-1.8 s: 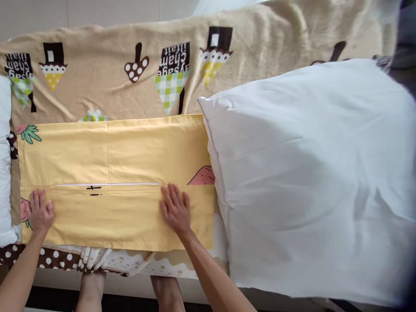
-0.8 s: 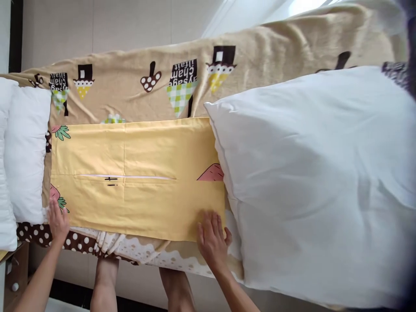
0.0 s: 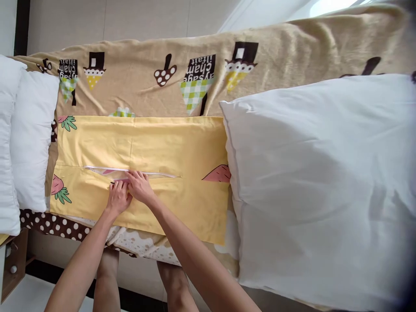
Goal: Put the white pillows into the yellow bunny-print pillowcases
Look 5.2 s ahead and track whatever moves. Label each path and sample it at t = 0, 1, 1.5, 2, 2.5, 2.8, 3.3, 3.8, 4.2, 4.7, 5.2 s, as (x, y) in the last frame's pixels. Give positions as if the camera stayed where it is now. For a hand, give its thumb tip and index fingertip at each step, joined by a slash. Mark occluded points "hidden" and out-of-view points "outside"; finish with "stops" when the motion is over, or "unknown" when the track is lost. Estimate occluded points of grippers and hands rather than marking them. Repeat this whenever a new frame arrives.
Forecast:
yellow bunny-print pillowcase: (136, 172) (140, 174) (141, 175) (145, 121) (146, 125) (144, 128) (145, 128) (144, 134) (140, 137) stops

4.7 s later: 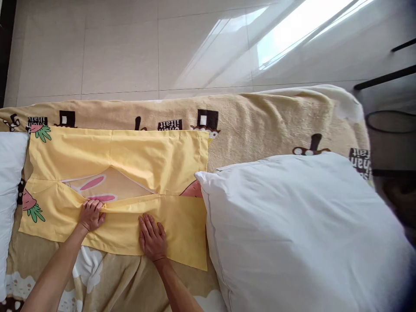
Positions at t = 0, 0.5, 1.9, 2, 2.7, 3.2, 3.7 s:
yellow bunny-print pillowcase: (116, 189) (117, 192) (115, 189) (114, 191) (106, 192) (77, 176) (75, 179)
white pillow with navy trim: (306, 238) (306, 238) (306, 238) (306, 238) (227, 217) (185, 206) (186, 209)
left hand: (103, 213)/(103, 204) (102, 212)/(103, 204) (105, 211)/(106, 203) (105, 211)/(106, 203) (103, 214)/(104, 203) (96, 215)/(98, 199) (121, 212)/(121, 194)
right hand: (141, 231)/(140, 217) (145, 232)/(141, 218) (150, 232)/(142, 218) (176, 240)/(178, 225) unknown

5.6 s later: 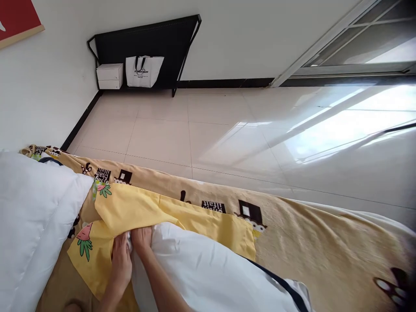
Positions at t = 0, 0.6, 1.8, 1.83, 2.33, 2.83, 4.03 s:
yellow bunny-print pillowcase: (133, 215) (133, 216) (130, 211) (130, 211) (142, 208) (143, 204) (141, 217)
white pillow with navy trim: hidden (213, 289) (213, 289) (209, 288) (192, 291) (213, 298) (199, 282)
left hand: (123, 246)/(126, 229) (128, 243)/(127, 231) (131, 242)/(124, 227) (131, 242)/(124, 227) (150, 225)/(152, 221) (122, 226)/(120, 218) (102, 246)/(98, 248)

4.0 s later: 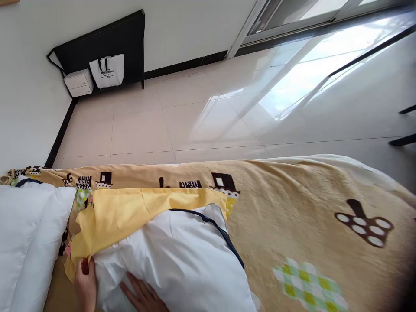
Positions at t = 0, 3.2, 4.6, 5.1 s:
white pillow with navy trim: (176, 267) (131, 289) (128, 294) (134, 303)
left hand: (91, 257)/(89, 260) (120, 221)/(129, 221) outside/(146, 265) (133, 291)/(142, 255)
right hand: (138, 290)/(122, 279) outside outside unknown

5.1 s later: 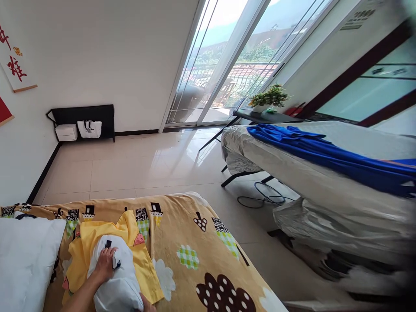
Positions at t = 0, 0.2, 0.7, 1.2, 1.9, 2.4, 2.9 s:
yellow bunny-print pillowcase: (112, 232) (112, 232) (112, 232) (113, 247) (110, 246) (121, 235) (122, 233)
white pillow with navy trim: (117, 276) (115, 278) (111, 276) (88, 289) (81, 281) (113, 298) (134, 288)
left hand: (117, 269)/(121, 250) (121, 301)/(126, 258) (103, 287)/(112, 269) (68, 302)/(79, 280) (63, 272)/(72, 260) (101, 273)/(106, 265) (126, 251)/(128, 248)

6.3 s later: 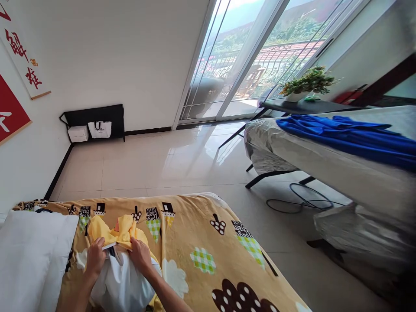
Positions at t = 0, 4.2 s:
right hand: (132, 250)/(130, 245) (138, 228)/(142, 221)

